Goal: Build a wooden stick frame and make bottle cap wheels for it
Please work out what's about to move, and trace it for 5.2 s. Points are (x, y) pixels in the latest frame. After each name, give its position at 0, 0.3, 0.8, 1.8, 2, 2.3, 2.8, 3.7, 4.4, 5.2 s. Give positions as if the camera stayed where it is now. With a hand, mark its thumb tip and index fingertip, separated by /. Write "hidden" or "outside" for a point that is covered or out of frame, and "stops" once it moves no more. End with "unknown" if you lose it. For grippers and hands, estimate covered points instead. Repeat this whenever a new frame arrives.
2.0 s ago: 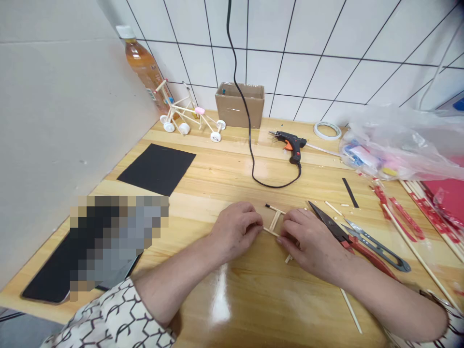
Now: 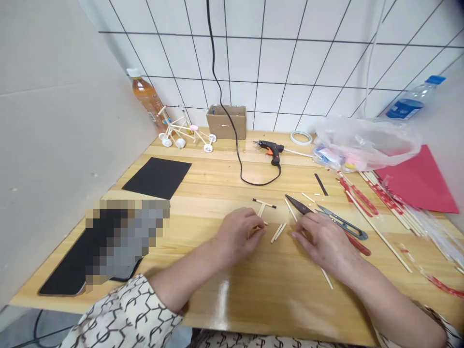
black hot glue gun: (273, 149) (273, 149) (273, 149) (273, 149) (273, 149) (273, 149) (273, 149) (281, 122) (294, 185) (296, 193)
short wooden stick: (276, 233) (276, 233) (277, 235) (246, 235) (246, 229) (246, 226) stops
short wooden stick: (280, 232) (280, 232) (279, 237) (286, 241) stops
left hand: (261, 229)/(262, 233) (274, 247)/(271, 244) (272, 244)/(268, 245) (236, 243)/(236, 250) (237, 237)/(237, 243) (236, 236)/(239, 240) stops
right hand: (297, 231)/(299, 236) (292, 234)/(285, 234) (291, 236)/(283, 238) (290, 238)/(290, 245) (292, 234)/(294, 242) (292, 219)/(296, 225) (279, 152)/(286, 158) (280, 140)/(281, 140) (285, 205)/(280, 194) (289, 209)/(286, 206)

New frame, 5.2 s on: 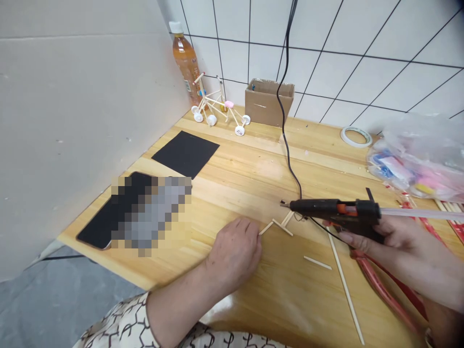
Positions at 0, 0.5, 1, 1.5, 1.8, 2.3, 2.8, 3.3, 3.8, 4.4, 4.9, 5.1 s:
black hot glue gun: (349, 215) (366, 214) (383, 213) (327, 231) (325, 226) stops

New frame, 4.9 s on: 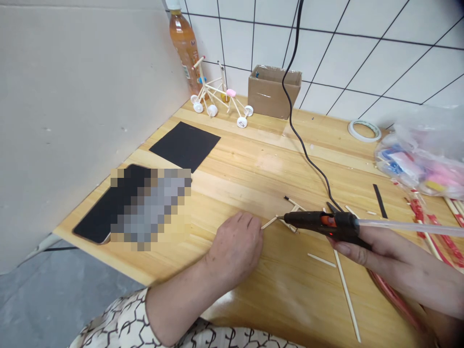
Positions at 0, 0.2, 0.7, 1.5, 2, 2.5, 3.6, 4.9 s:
black hot glue gun: (331, 225) (331, 225) (331, 226) (333, 223) (337, 222) (353, 216) (359, 214) hidden
short wooden stick: (321, 260) (321, 260) (321, 260) (321, 260) (321, 260) (321, 260) (312, 268) (289, 240)
left hand: (258, 230)/(257, 236) (258, 230)/(257, 236) (258, 229)/(257, 235) (258, 229)/(257, 235) (258, 230)/(257, 235) (259, 230)/(258, 235) (287, 272)/(289, 271) (278, 247)/(275, 254)
right hand: (334, 246)/(316, 227) (333, 247)/(315, 226) (334, 247)/(313, 222) (335, 246)/(315, 223) (339, 246)/(321, 229) (353, 240)/(339, 233) (370, 237)/(348, 231) unknown

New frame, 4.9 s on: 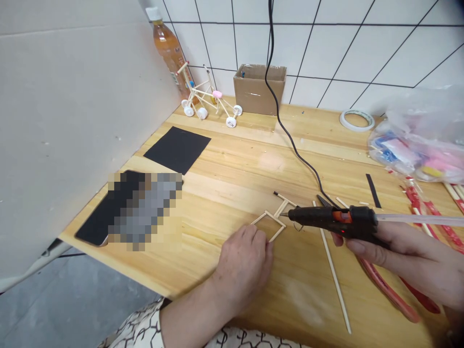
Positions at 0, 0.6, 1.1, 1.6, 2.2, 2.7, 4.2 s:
black hot glue gun: hidden (348, 219) (378, 194) (448, 165) (427, 74) (346, 131) (330, 145)
short wooden stick: (276, 235) (277, 235) (287, 249) (323, 274) (326, 261) (322, 261) (267, 243)
left hand: (267, 242)/(264, 249) (262, 242)/(262, 246) (272, 253)/(272, 259) (295, 280)/(297, 284) (301, 266)/(303, 267) (301, 268)/(302, 269) (254, 248)/(254, 255)

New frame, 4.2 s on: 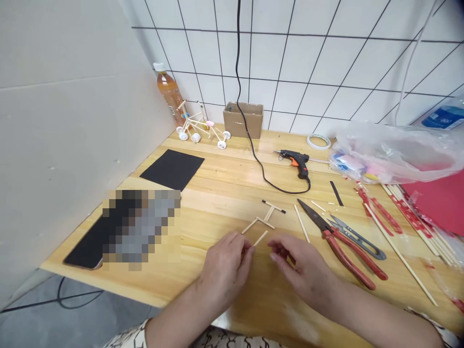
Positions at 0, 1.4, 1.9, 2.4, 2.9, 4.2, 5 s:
short wooden stick: (260, 240) (251, 228) stops
left hand: (249, 247)/(250, 254) (237, 231)/(239, 236) (244, 234)/(245, 238) (239, 235)/(240, 239) (239, 235)/(241, 240) (232, 233)/(237, 236) (238, 234)/(240, 237)
right hand: (274, 254)/(267, 253) (264, 269)/(256, 274) stops

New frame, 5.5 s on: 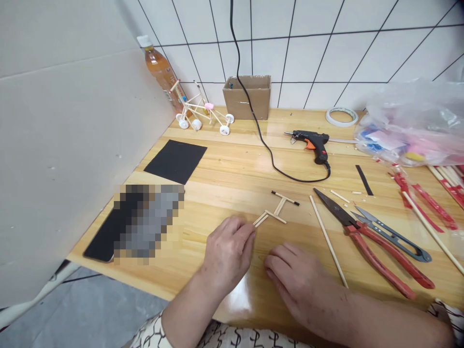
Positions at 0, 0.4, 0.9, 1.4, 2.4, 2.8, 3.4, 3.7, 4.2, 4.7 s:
short wooden stick: (260, 222) (260, 222) (260, 222) (260, 222) (268, 232) stops
left hand: (252, 232)/(256, 233) (252, 231)/(257, 234) (252, 231)/(256, 234) (253, 230)/(256, 232) (259, 239)/(262, 244) (250, 229)/(251, 229) stops
right hand: (274, 271)/(267, 277) (275, 272)/(268, 277) (274, 272)/(268, 278) (276, 273)/(269, 278) (276, 274)/(269, 280) (289, 238)/(279, 238) (286, 231)/(273, 220) (287, 229)/(275, 223) (289, 227)/(278, 232) (286, 225)/(274, 223)

